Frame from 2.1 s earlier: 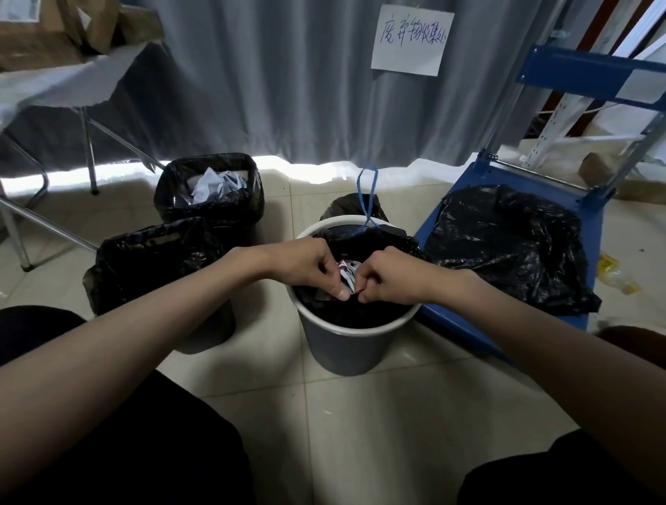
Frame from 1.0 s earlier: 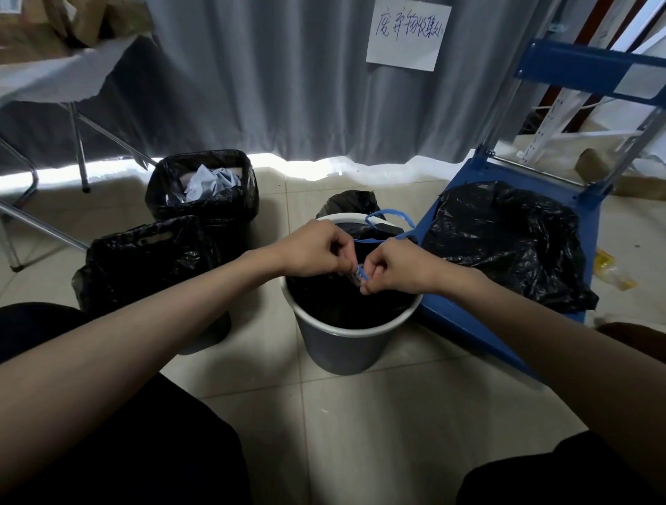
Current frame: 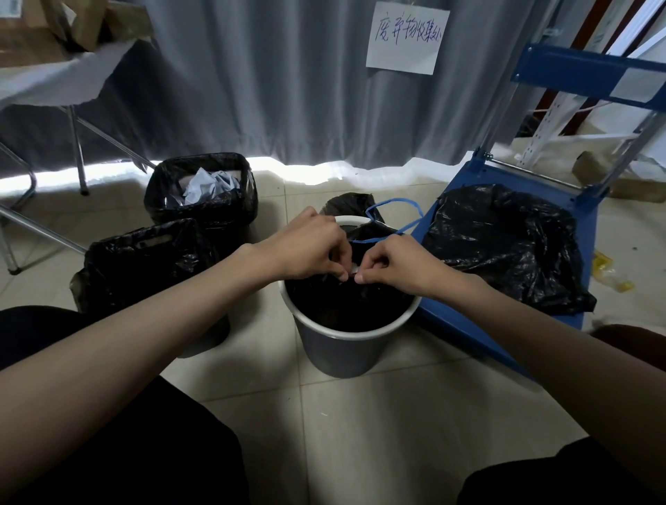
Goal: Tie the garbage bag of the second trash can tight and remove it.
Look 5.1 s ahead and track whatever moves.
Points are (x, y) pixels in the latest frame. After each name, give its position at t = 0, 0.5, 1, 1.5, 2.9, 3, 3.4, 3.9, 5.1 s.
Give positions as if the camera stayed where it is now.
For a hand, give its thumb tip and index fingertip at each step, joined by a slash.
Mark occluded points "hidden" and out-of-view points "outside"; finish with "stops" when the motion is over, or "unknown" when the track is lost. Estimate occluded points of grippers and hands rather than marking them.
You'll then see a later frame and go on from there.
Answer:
left hand: (351, 273)/(352, 264) (341, 244)/(344, 245) (360, 214)/(358, 214) (357, 246)/(343, 221) (354, 249)/(348, 248) (355, 248)/(346, 248) (352, 235)/(341, 239) (349, 232)/(336, 239) (359, 224)/(353, 222)
right hand: (355, 278)/(360, 280) (369, 286)/(379, 285) (342, 267)/(342, 253) (356, 248)/(358, 254) (355, 260)/(367, 258) (357, 278)/(366, 272) (361, 280)/(373, 281) (363, 251)/(365, 236) (385, 189)/(366, 192)

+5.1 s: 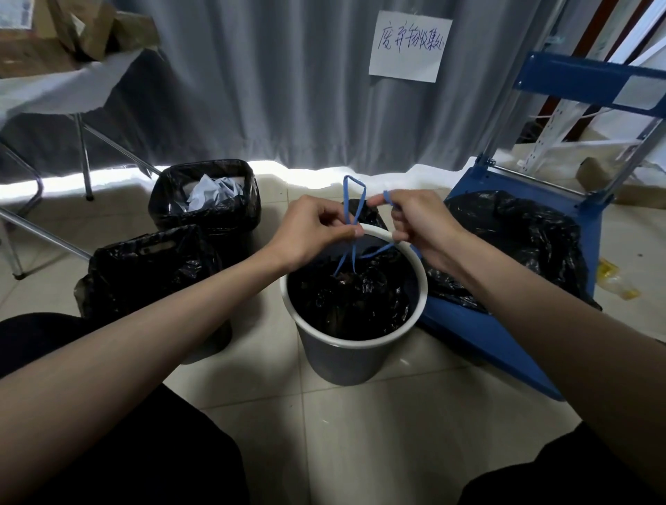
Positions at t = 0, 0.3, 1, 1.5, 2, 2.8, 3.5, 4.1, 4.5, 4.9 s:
left hand: (362, 233)/(356, 231) (368, 225)/(357, 227) (358, 226)/(349, 220) (362, 224)/(352, 221) (359, 237)/(338, 227) (364, 238)/(348, 237) (371, 242)/(353, 241) (367, 235)/(351, 234) (364, 231)/(346, 233) (355, 225)/(341, 228)
right hand: (388, 197)/(369, 200) (372, 221)/(358, 224) (361, 216)/(355, 218) (362, 230)/(363, 222) (349, 214)/(347, 221) (375, 200)/(379, 209) (368, 207)/(366, 213) (373, 230)/(372, 240) (370, 226)/(370, 238) (366, 218)/(365, 229)

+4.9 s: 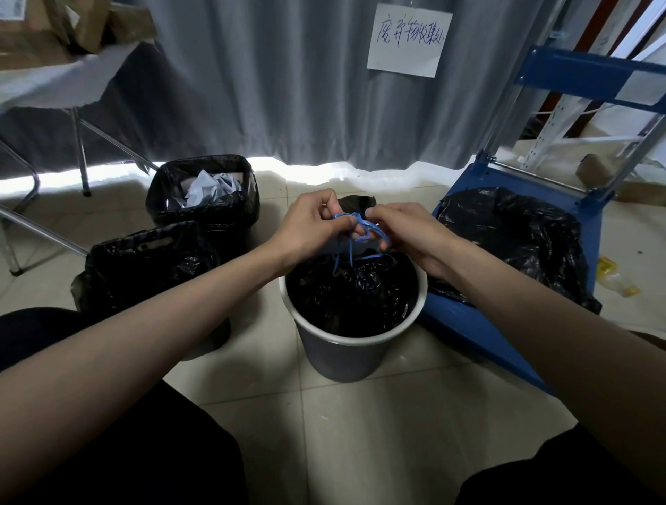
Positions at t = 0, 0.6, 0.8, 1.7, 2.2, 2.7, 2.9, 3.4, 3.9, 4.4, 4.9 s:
left hand: (355, 222)/(341, 224) (345, 215)/(330, 210) (339, 216)/(326, 209) (332, 210)/(312, 213) (306, 231)/(292, 215) (335, 258)/(337, 243) (332, 254)/(331, 244) (341, 223)/(327, 226) (322, 258)/(311, 258) (314, 249)/(314, 245) (331, 237)/(333, 221)
right hand: (365, 214)/(364, 225) (372, 224)/(376, 214) (369, 218)/(369, 209) (388, 197)/(388, 203) (374, 265)/(398, 274) (338, 281)/(371, 278) (359, 275)/(361, 269) (365, 226)/(368, 241) (370, 292)/(375, 309) (337, 246)/(331, 256) (332, 256)/(327, 253)

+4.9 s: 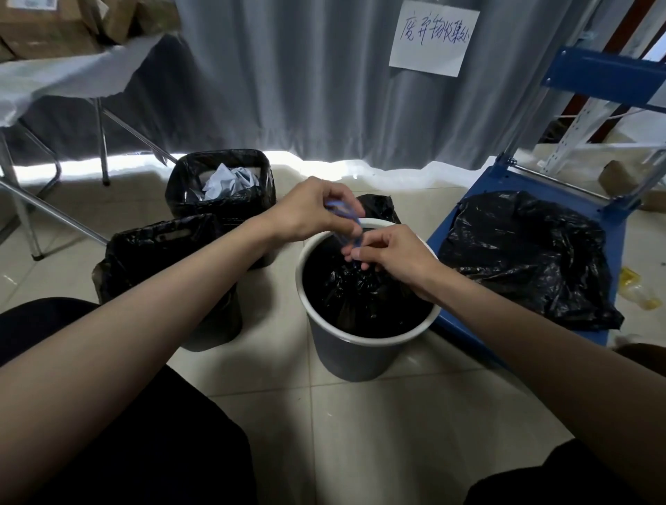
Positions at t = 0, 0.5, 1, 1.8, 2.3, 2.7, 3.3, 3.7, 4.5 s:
left hand: (352, 236)/(355, 219) (356, 259)/(350, 255) (375, 263)/(362, 261) (377, 251)/(375, 247) (360, 249)/(360, 249) (363, 248)/(365, 251) (360, 253)/(362, 250) (346, 238)/(350, 238) (339, 289)/(344, 263)
right hand: (352, 255)/(346, 252) (378, 241)/(370, 241) (371, 239)/(368, 238) (378, 232)/(379, 235) (374, 257)/(367, 254) (362, 259)/(369, 249) (371, 246)/(376, 252) (362, 279)/(368, 283) (378, 293)/(373, 277)

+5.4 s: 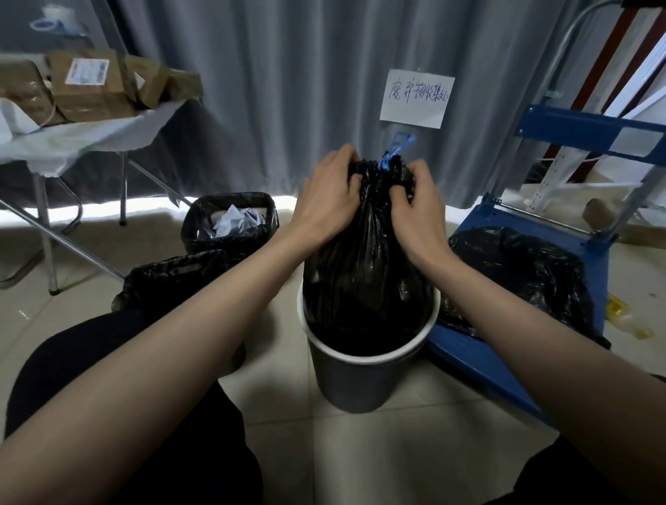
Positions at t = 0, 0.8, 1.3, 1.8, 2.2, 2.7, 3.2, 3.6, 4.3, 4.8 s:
filled black garbage bag with blue drawstring: (366, 255) (372, 254) (362, 268) (364, 253) (365, 255) (369, 226) (377, 181) (405, 149) (410, 245) (426, 218)
white plastic rim ring: (368, 300) (381, 278) (373, 292) (371, 282) (376, 283) (368, 285) (370, 294) (373, 273) stops
left hand: (353, 173)/(354, 170) (375, 142)/(377, 145) (354, 171)/(352, 171) (353, 156)/(353, 157) (352, 167)/(351, 171) (348, 108)/(352, 109) (373, 70)/(375, 69) (410, 27)/(412, 30) (390, 226)/(390, 212) (311, 262)/(312, 253)
right hand: (399, 189)/(396, 186) (410, 185)/(405, 192) (403, 215)/(394, 214) (417, 238)/(408, 236) (438, 296)/(433, 288) (424, 308)/(428, 261) (420, 301)/(419, 276) (417, 156)/(456, 125) (412, 231)/(418, 222) (375, 251)/(372, 254)

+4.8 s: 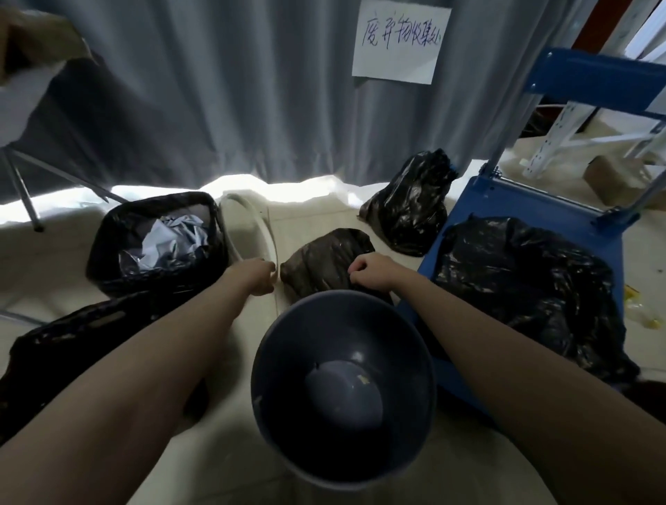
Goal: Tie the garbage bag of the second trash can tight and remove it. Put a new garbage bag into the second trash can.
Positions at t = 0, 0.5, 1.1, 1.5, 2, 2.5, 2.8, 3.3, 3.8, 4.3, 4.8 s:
white plastic rim ring: (248, 239) (243, 235) (316, 230) (312, 301) (337, 417) (343, 391) (333, 360) (331, 352) stops
round gray trash can: (343, 388) (343, 388) (343, 388) (343, 388) (343, 388) (342, 383) (332, 368) stops
empty crumpled black garbage bag: (529, 295) (529, 295) (529, 295) (529, 295) (529, 295) (529, 295) (529, 295) (520, 286) (497, 283) (497, 284) (518, 281)
left hand: (274, 286)/(275, 269) (263, 248)/(267, 237) (290, 225)/(308, 216) (298, 335)/(327, 323) outside/(330, 498) (320, 489)/(324, 464) (311, 449)/(309, 428) (459, 376)/(443, 358) (473, 365)/(463, 338) (471, 374)/(459, 338) (519, 306)/(524, 282)
right hand: (354, 276)/(350, 277) (339, 257)/(334, 259) (349, 239)/(339, 217) (381, 327)/(366, 326) (397, 491)/(385, 471) (402, 476)/(388, 472) (394, 441)/(381, 425) (516, 371)/(515, 358) (564, 383)/(569, 375) (568, 381)/(567, 369) (566, 364)/(583, 319)

